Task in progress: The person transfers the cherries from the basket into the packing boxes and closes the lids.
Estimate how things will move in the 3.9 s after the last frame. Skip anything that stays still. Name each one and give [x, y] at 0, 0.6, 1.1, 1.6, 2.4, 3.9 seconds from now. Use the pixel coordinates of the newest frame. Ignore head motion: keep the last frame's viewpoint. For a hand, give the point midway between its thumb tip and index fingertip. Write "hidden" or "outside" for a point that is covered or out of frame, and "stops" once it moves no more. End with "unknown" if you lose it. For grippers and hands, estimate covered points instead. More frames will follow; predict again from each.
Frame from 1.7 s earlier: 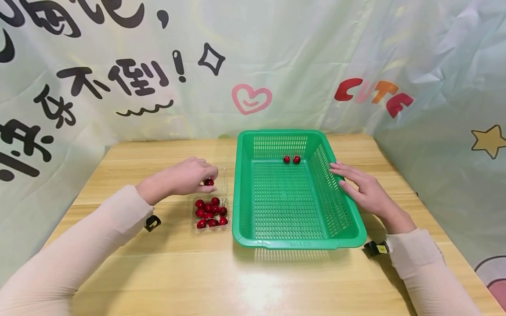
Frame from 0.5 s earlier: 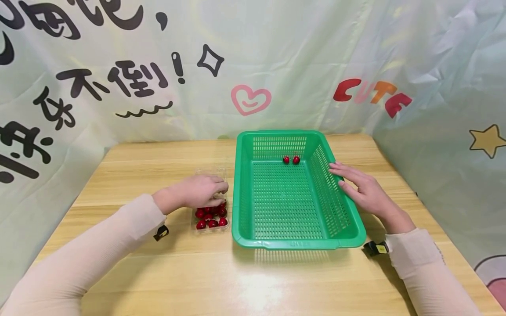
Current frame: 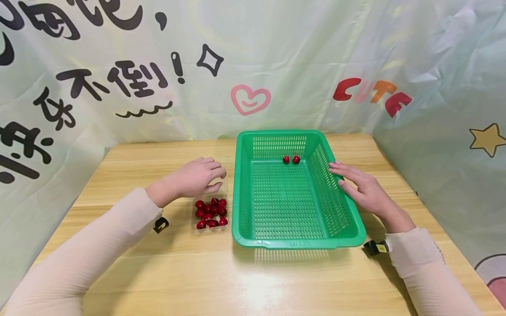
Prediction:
left hand: [225, 182] [249, 159] [274, 144] [289, 132] [301, 140] [292, 169]

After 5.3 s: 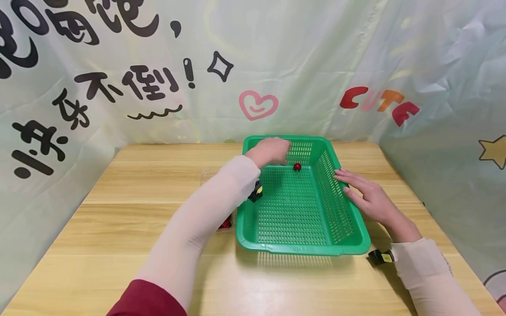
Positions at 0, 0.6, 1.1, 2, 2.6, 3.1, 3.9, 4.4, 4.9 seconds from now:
red cherry: hidden [274, 150] [261, 151] [226, 171] [214, 198] hidden hidden hidden hidden
left hand: [293, 156] [280, 154] [267, 153] [231, 174] [217, 200] [224, 215] [224, 198] [239, 180] [264, 164]

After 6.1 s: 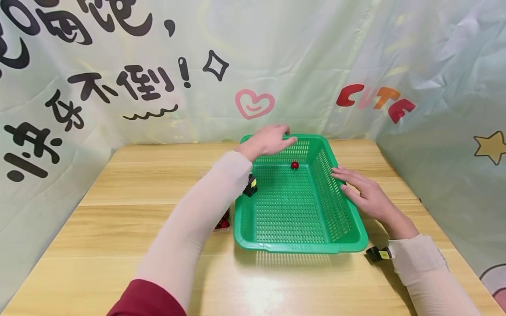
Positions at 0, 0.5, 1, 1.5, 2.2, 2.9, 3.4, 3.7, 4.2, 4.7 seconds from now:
red cherry: [295, 165] [295, 165] [295, 165] [295, 166] [292, 163] [289, 160] [282, 154] [277, 156] [263, 154] [244, 153]
left hand: [298, 137] [304, 146] [305, 158] [301, 169] [296, 173] [295, 166] [288, 159] [282, 159] [269, 157] [250, 156]

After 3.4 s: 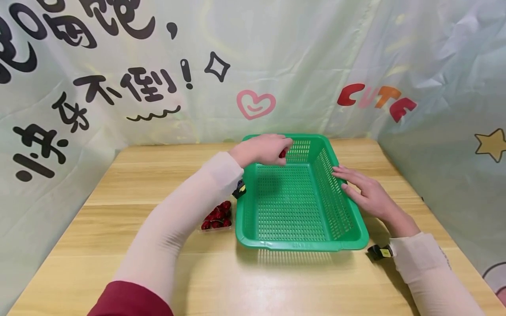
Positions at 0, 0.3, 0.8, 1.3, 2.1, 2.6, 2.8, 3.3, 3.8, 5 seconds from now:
red cherry: [282, 154] [277, 155] [264, 153] [245, 152] [216, 174] [210, 194] [208, 199] [208, 204] [208, 206] hidden
left hand: [288, 158] [282, 158] [269, 156] [251, 155] [222, 178] [216, 197] [214, 201] [214, 208] [213, 208] [204, 187]
right hand: [342, 181] [342, 182] [342, 182] [342, 182] [342, 182] [342, 181] [342, 181] [342, 177] [343, 173] [259, 226]

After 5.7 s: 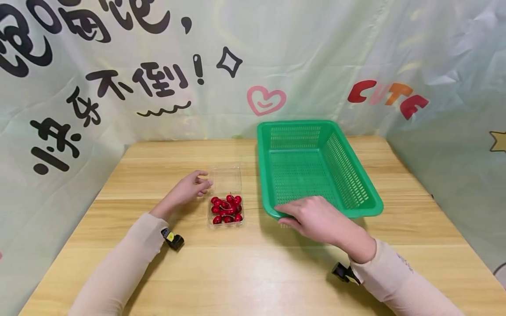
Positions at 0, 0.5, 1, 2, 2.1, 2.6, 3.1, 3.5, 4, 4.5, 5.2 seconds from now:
left hand: [213, 178] [213, 175] [214, 174] [207, 171] [207, 172] [206, 180] [208, 197] [208, 208] [208, 216] [206, 220] [206, 220]
right hand: [281, 218] [253, 219] [229, 229] [232, 226] [232, 226] [232, 224] [226, 219] [211, 220] [216, 219] stops

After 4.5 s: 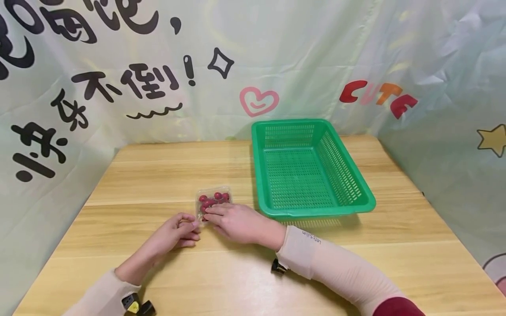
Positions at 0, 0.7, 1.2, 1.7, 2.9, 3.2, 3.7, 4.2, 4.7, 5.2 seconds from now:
left hand: [200, 224] [200, 224] [198, 224] [190, 206] [218, 214] [225, 214] stops
right hand: [212, 223] [212, 225] [211, 225] [215, 219] [233, 210] [233, 216] [230, 217] stops

